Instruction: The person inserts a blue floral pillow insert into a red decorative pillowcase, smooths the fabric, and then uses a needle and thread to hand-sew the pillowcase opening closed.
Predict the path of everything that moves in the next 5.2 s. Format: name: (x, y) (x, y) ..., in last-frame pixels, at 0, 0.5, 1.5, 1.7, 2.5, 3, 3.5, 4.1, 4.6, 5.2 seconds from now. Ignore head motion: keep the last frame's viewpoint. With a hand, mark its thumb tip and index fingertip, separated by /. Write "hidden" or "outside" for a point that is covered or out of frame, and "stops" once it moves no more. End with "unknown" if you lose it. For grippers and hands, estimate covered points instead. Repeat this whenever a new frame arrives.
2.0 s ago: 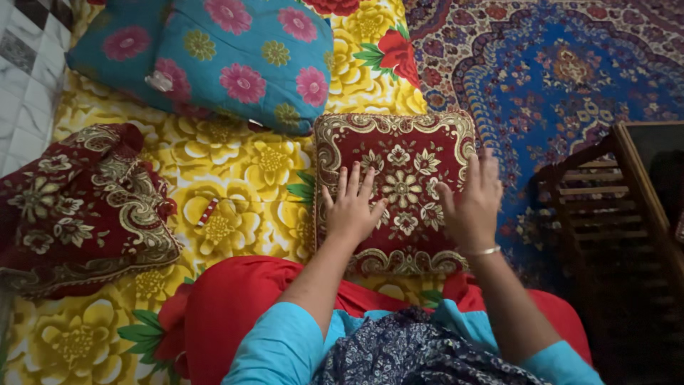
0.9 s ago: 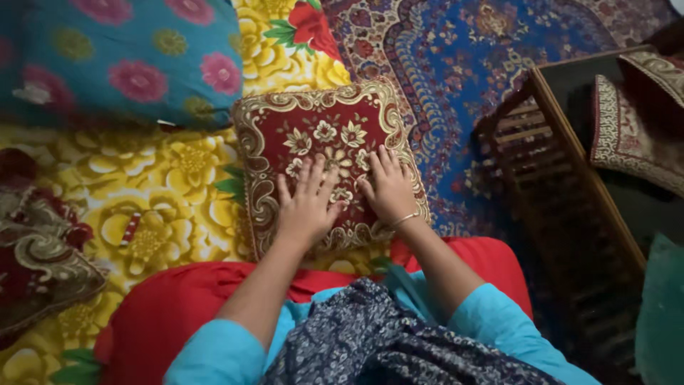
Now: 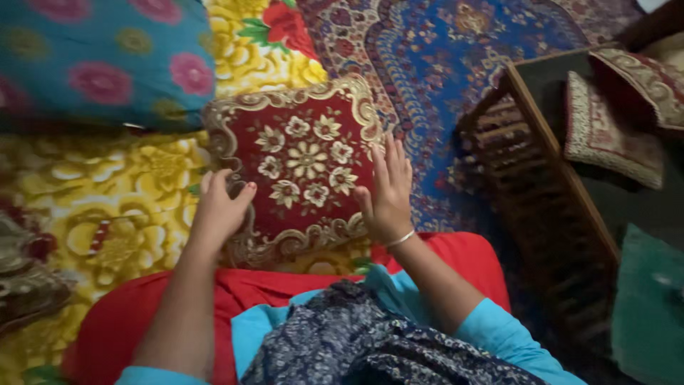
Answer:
left hand: (253, 184)/(227, 169) (215, 162)/(215, 162) (213, 158)/(215, 158) (208, 159)/(209, 161) (227, 165)/(228, 167) (256, 176)/(242, 166) (282, 192)/(251, 159) (273, 180)/(252, 160) (243, 161)/(218, 158) (224, 155)/(197, 162)
right hand: (349, 192)/(366, 153) (314, 134)/(320, 93) (235, 143)/(239, 112) (232, 152)/(230, 123) (267, 165)/(275, 130) (354, 142)/(376, 109) (335, 180)/(342, 146) (313, 144)/(325, 111) (265, 161)/(280, 118) (240, 154)/(250, 108)

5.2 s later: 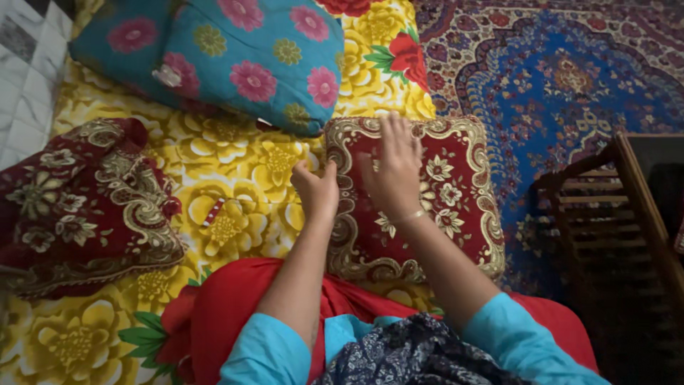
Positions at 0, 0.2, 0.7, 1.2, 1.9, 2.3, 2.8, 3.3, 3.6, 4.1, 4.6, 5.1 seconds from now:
red and gold embroidered cushion: (413, 197) (413, 197) (413, 197) (406, 197) (409, 213) (407, 206) (402, 198) (416, 190) (413, 192) stops
left hand: (331, 162)/(304, 161) (325, 158)/(297, 158) (337, 175)/(317, 176) (318, 148)/(323, 150) (311, 120)/(313, 122) (326, 185)/(310, 195) (317, 198)/(311, 204) (319, 222)/(314, 223) (326, 254)/(311, 251) (303, 200)/(297, 197) (298, 179)/(289, 172) (302, 176)/(299, 175)
right hand: (353, 167)/(375, 128) (348, 205)/(363, 164) (378, 219)/(387, 189) (491, 149)/(483, 160) (490, 126)/(487, 133) (483, 175)/(475, 185) (484, 179)/(481, 190) (493, 215)/(490, 228) (490, 259)/(482, 271) (488, 231)/(512, 196) (404, 186)/(419, 156) (365, 165)/(379, 131)

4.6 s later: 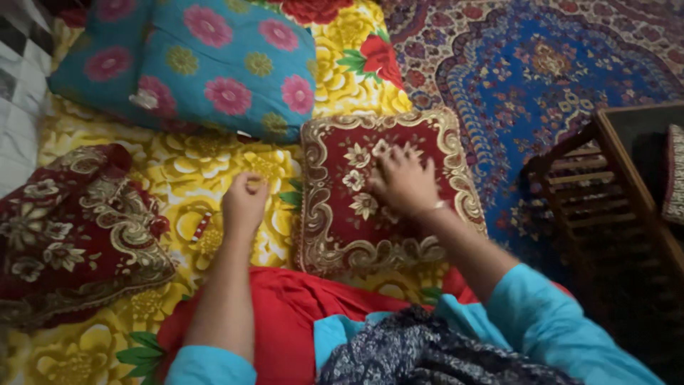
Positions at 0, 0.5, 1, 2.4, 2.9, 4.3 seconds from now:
red and gold embroidered cushion: (387, 187) (387, 187) (387, 187) (387, 187) (387, 187) (457, 197)
left hand: (267, 182)/(258, 177) (271, 179)/(269, 178) (278, 185)/(275, 186) (277, 186)/(273, 188) (278, 194)/(276, 197) (387, 181)/(374, 164)
right hand: (369, 176)/(382, 146) (331, 161)/(340, 125) (323, 167)/(330, 134) (326, 216)/(339, 176) (379, 195)/(399, 163) (534, 234)/(530, 223)

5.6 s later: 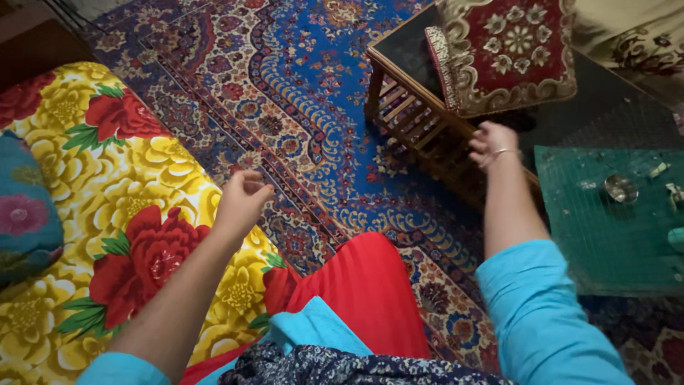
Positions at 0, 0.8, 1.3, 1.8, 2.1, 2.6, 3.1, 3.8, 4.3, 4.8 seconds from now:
blue floral pillow insert: (16, 209) (16, 209) (16, 209) (16, 209) (16, 209) (0, 202) (104, 167) (220, 187) (237, 208) (222, 227)
left hand: (271, 187)/(261, 178) (193, 204)/(194, 200) (100, 278)/(98, 277) (53, 284)/(57, 282) (49, 286)/(54, 283) (44, 285)/(51, 280) (48, 298)/(53, 311) (189, 253)/(182, 253) (221, 305)/(216, 310) (71, 292)/(77, 291)
right hand: (484, 122)/(479, 126) (361, 89)/(355, 93) (230, 174)/(236, 166) (162, 191)/(170, 186) (83, 197)/(105, 201) (111, 197)/(128, 207) (170, 116)/(170, 112) (321, 181)/(331, 182) (157, 221)/(137, 191) (181, 277)/(154, 249)

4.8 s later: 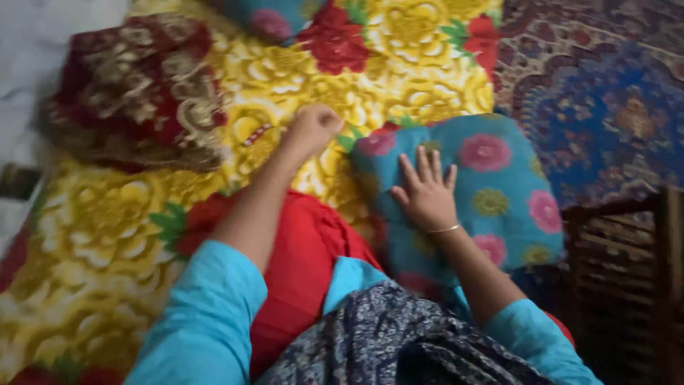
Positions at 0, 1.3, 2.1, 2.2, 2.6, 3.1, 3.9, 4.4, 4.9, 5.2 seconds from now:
blue floral pillow insert: (457, 198) (497, 232) (502, 240) (502, 240) (502, 240) (502, 240) (502, 240) (502, 240) (481, 238) (488, 238)
red embroidered pillowcase: (139, 91) outside (415, 149) (415, 149) (414, 136) (408, 142) (398, 141) (383, 124) (384, 77) (386, 75)
left hand: (342, 119)/(337, 120) outside (365, 102)/(330, 87) (364, 127)/(335, 111) (355, 155)/(336, 142) (356, 146)/(352, 150) (349, 132)/(347, 138) (317, 83)/(307, 82) (381, 139)/(373, 132) (395, 177)/(391, 158)
right hand: (393, 191)/(404, 155) (472, 285)/(457, 272) (478, 272)/(471, 271) (479, 259)/(472, 260) (420, 166)/(440, 169) (381, 163)/(390, 165) (370, 172)/(376, 154) (430, 101)/(429, 92) (475, 146)/(482, 156) (512, 154)/(510, 172)

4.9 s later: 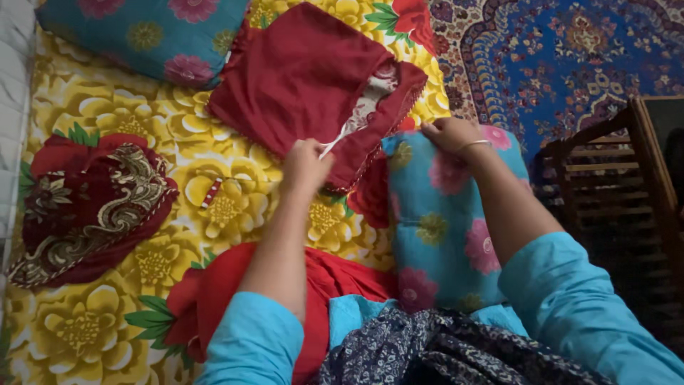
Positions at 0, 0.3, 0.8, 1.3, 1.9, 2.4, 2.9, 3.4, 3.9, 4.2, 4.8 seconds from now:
blue floral pillow insert: (457, 217) (460, 219) (413, 211) (406, 215) (392, 207) (381, 208) (395, 180) (394, 164) (400, 158) (400, 162) (393, 159)
red embroidered pillowcase: (312, 94) (314, 92) (308, 104) (310, 100) (304, 92) (301, 86) (287, 90) (284, 89) (287, 95) (289, 90) (285, 95)
left hand: (330, 154)/(321, 149) (357, 185)/(347, 168) (354, 193)/(351, 200) (339, 161)/(338, 156) (307, 128)/(300, 134) (304, 117)/(296, 123) (302, 134)/(294, 124) (281, 141)/(278, 133) (313, 149)/(314, 140) (298, 136)/(293, 138) (320, 155)/(312, 157)
right hand: (424, 129)/(435, 134) (457, 129)/(462, 146) (347, 194)/(354, 184) (411, 123)/(421, 124) (400, 135)/(408, 132) (369, 124)/(372, 119) (390, 89)/(399, 84) (349, 166)/(338, 120) (364, 148)/(354, 102) (356, 183)/(332, 147) (307, 168)/(303, 139)

